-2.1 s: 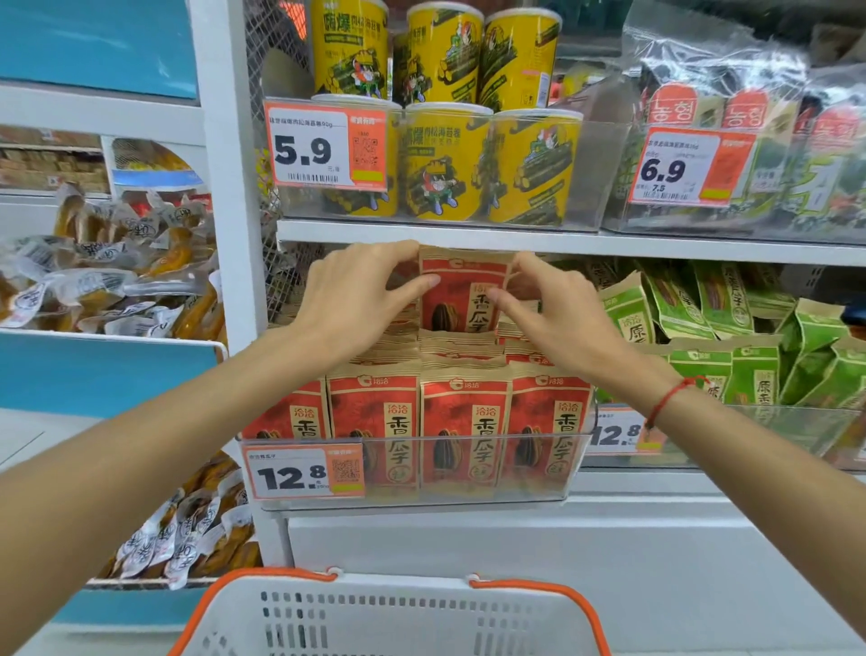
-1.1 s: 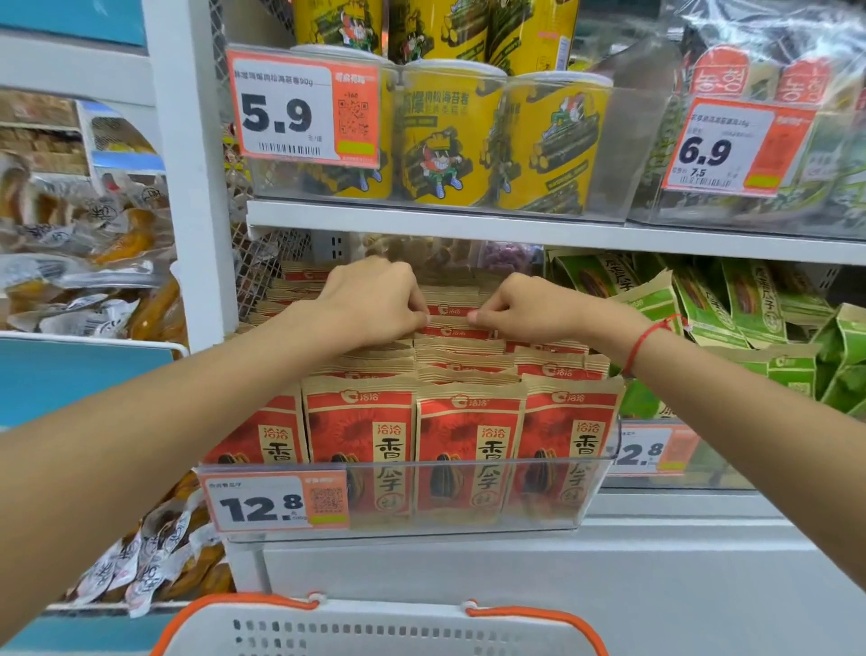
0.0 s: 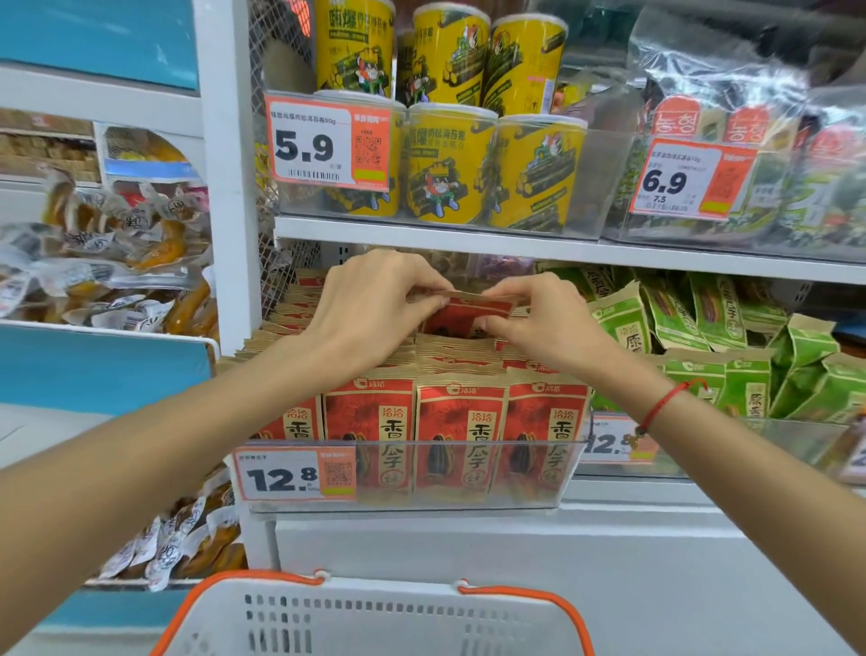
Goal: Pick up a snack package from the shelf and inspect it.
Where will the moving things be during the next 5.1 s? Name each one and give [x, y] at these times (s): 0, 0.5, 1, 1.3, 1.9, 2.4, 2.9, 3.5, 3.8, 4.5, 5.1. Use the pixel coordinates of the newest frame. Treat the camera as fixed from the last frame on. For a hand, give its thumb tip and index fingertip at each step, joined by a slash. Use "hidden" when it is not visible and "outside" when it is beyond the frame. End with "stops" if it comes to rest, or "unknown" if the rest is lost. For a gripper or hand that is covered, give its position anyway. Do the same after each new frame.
red and tan sunflower seed packet: [465, 318] [455, 353] [461, 422] [448, 444] [449, 490] [434, 493] [433, 472] [423, 460] [418, 459] [444, 459] [441, 476]
left hand: [448, 292]/[455, 285] [428, 358]/[444, 312] [405, 435]/[414, 375] [427, 442]/[437, 399] [429, 472]/[442, 450] [415, 469]/[432, 446] [403, 447]/[421, 422] [399, 435]/[409, 411] [394, 432]/[414, 449] [400, 420]/[437, 412] [414, 464]/[440, 446]
right hand: [475, 317]/[473, 295] [486, 374]/[473, 340] [475, 451]/[467, 370] [484, 429]/[476, 393] [462, 395]/[459, 451] [443, 441]/[424, 437] [455, 537]/[432, 438] [464, 482]/[424, 443] [432, 452]/[400, 452] [432, 460]/[464, 411] [485, 408]/[458, 445]

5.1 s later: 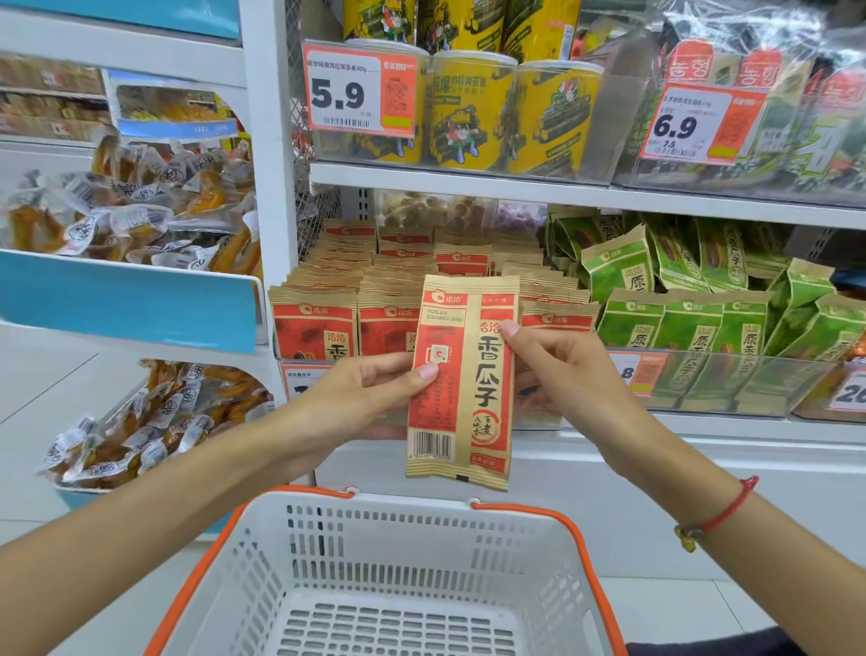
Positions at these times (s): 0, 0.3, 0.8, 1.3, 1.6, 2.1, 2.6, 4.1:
red and tan sunflower seed packet: [463, 380] [458, 345] [443, 336] [446, 326] [470, 242] [493, 212] [477, 240] [464, 245]
left hand: [440, 369]/[462, 360] [436, 346]/[440, 329] [400, 299]/[438, 314] [425, 338]/[410, 300] [458, 264]/[439, 219] [475, 220]/[462, 204] [462, 250]/[452, 238] [455, 232]/[453, 232]
right hand: [501, 324]/[477, 355] [468, 350]/[503, 317] [440, 385]/[441, 319] [502, 328]/[452, 350] [502, 261]/[488, 216] [518, 218]/[512, 197] [492, 227]/[502, 217] [468, 268]/[469, 258]

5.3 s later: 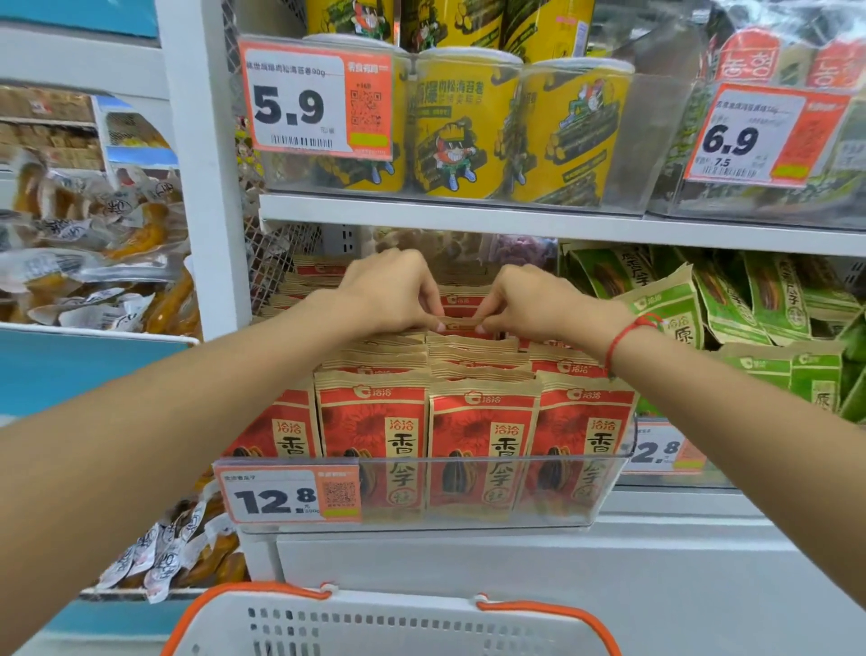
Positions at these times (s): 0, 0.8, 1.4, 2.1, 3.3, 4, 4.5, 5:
red and tan sunflower seed packet: [461, 318] [465, 314] [458, 311] [479, 306] [463, 473] [445, 524] [420, 474] [419, 477]
left hand: [451, 323]/[443, 320] [458, 307]/[454, 307] [448, 311]/[446, 327] [465, 263]/[472, 256] [437, 491]/[452, 464] [425, 533]/[433, 492] [397, 498]/[406, 456] [397, 499]/[410, 448]
right hand: [472, 324]/[466, 321] [476, 313]/[472, 312] [474, 303]/[476, 324] [497, 311]/[502, 273] [508, 361]/[482, 403] [479, 419]/[459, 436] [446, 583]/[436, 449] [475, 524]/[433, 471]

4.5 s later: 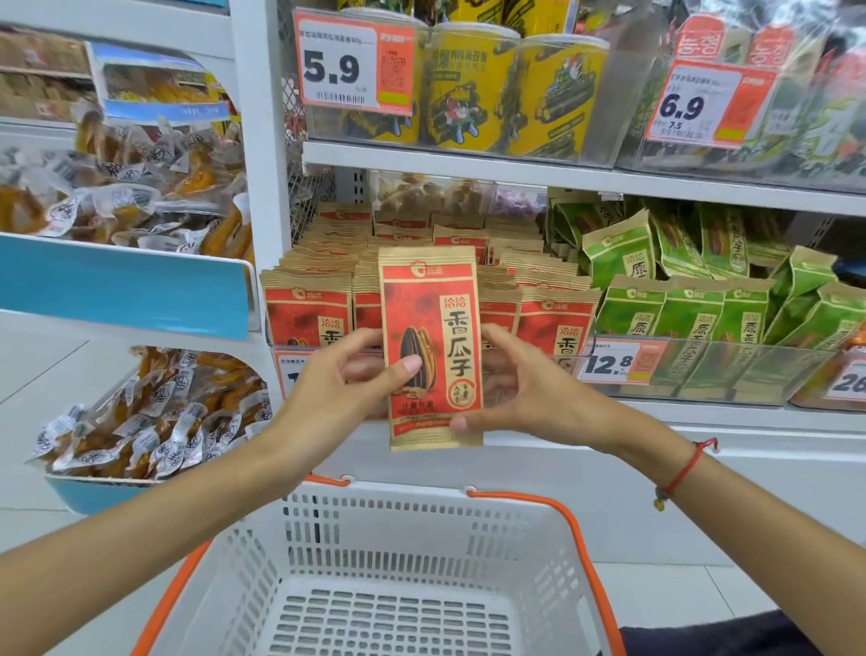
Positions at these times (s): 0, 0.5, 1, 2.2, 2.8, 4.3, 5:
red and tan sunflower seed packet: [432, 348] [432, 345] [444, 342] [451, 361] [452, 383] [463, 372] [496, 183]
left hand: [417, 355]/[422, 333] [418, 353]/[426, 324] [423, 355]/[443, 325] [428, 355]/[443, 334] [421, 364]/[447, 346] [442, 369]/[447, 310] [461, 199]/[456, 171]
right hand: [448, 421]/[442, 339] [470, 377]/[440, 351] [490, 344]/[446, 350] [410, 397]/[483, 318] [487, 314]/[485, 352] [441, 389]/[436, 319] [506, 195]/[497, 157]

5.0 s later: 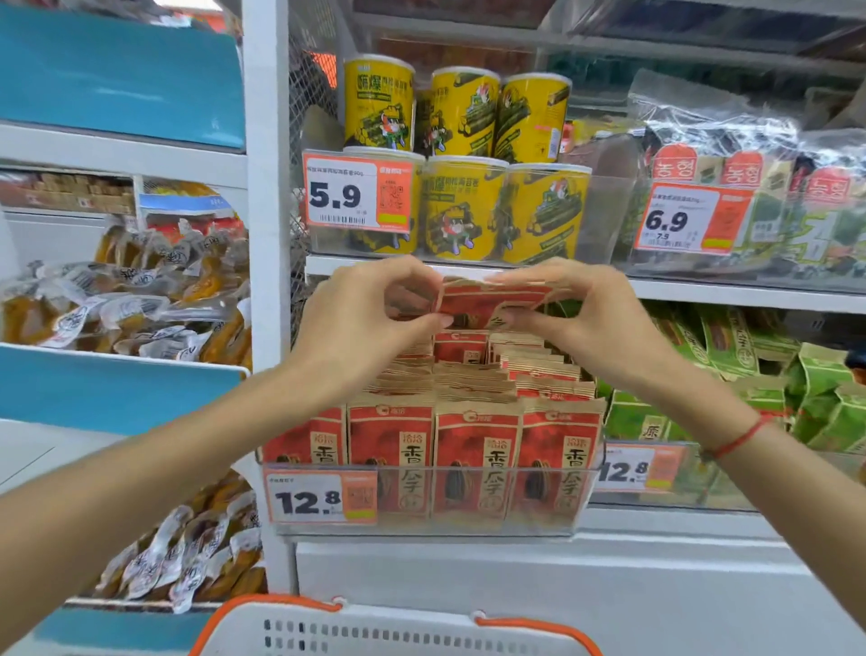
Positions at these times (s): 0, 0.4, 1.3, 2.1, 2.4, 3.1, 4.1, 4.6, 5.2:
red and tan sunflower seed packet: [490, 303] [486, 327] [478, 346] [464, 352] [462, 354] [462, 354] [461, 342] [473, 330] [484, 304]
left hand: [456, 319]/[450, 294] [462, 329]/[455, 316] [453, 340]/[453, 328] [457, 331]/[459, 323] [452, 337]/[455, 335] [447, 336]/[453, 335] [448, 325]/[449, 330] [448, 302]/[451, 303] [445, 312]/[446, 286]
right hand: [501, 314]/[490, 279] [496, 328]/[489, 303] [487, 342]/[488, 346] [474, 332]/[467, 329] [470, 346]/[465, 342] [470, 348]/[463, 345] [468, 338]/[472, 344] [488, 340]/[499, 300] [503, 284]/[503, 270]

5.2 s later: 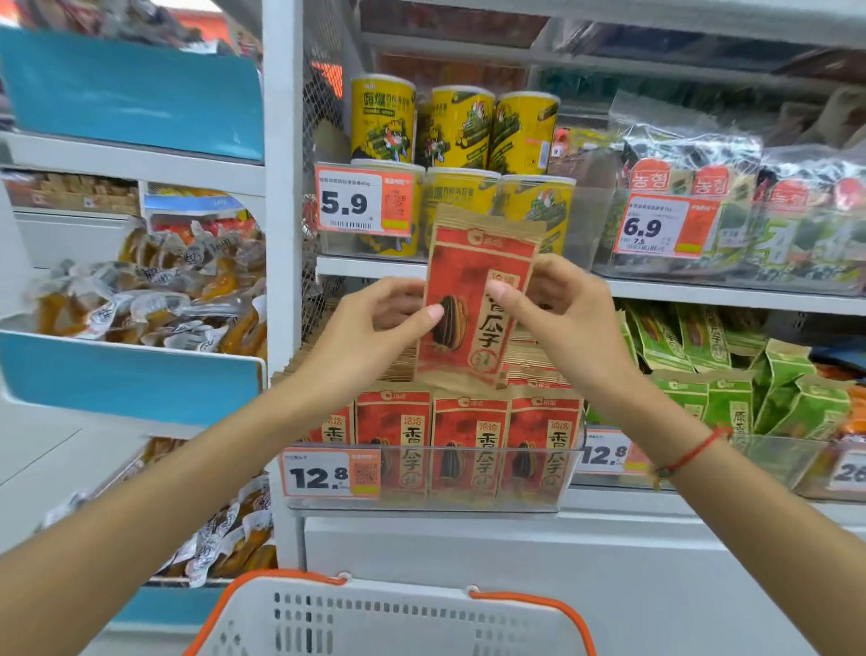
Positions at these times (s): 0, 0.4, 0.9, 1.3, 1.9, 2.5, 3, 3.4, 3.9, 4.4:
red and tan sunflower seed packet: [475, 300] [456, 456] [439, 497] [428, 467] [438, 460] [393, 452] [422, 486] [431, 520] [413, 472] [410, 469]
left hand: [441, 306]/[443, 284] [427, 446]/[435, 438] [413, 485]/[426, 478] [398, 461]/[412, 452] [407, 462]/[419, 444] [398, 431]/[438, 451] [410, 473]/[417, 440] [422, 501]/[436, 467] [396, 466]/[407, 435] [394, 462]/[403, 432]
right hand: [491, 282]/[491, 271] [475, 384]/[463, 408] [444, 467]/[431, 457] [461, 532]/[439, 472] [474, 474]/[445, 470] [415, 495]/[407, 451] [429, 484]/[455, 472] [469, 439]/[479, 514] [445, 532]/[435, 434] [467, 504]/[447, 447]

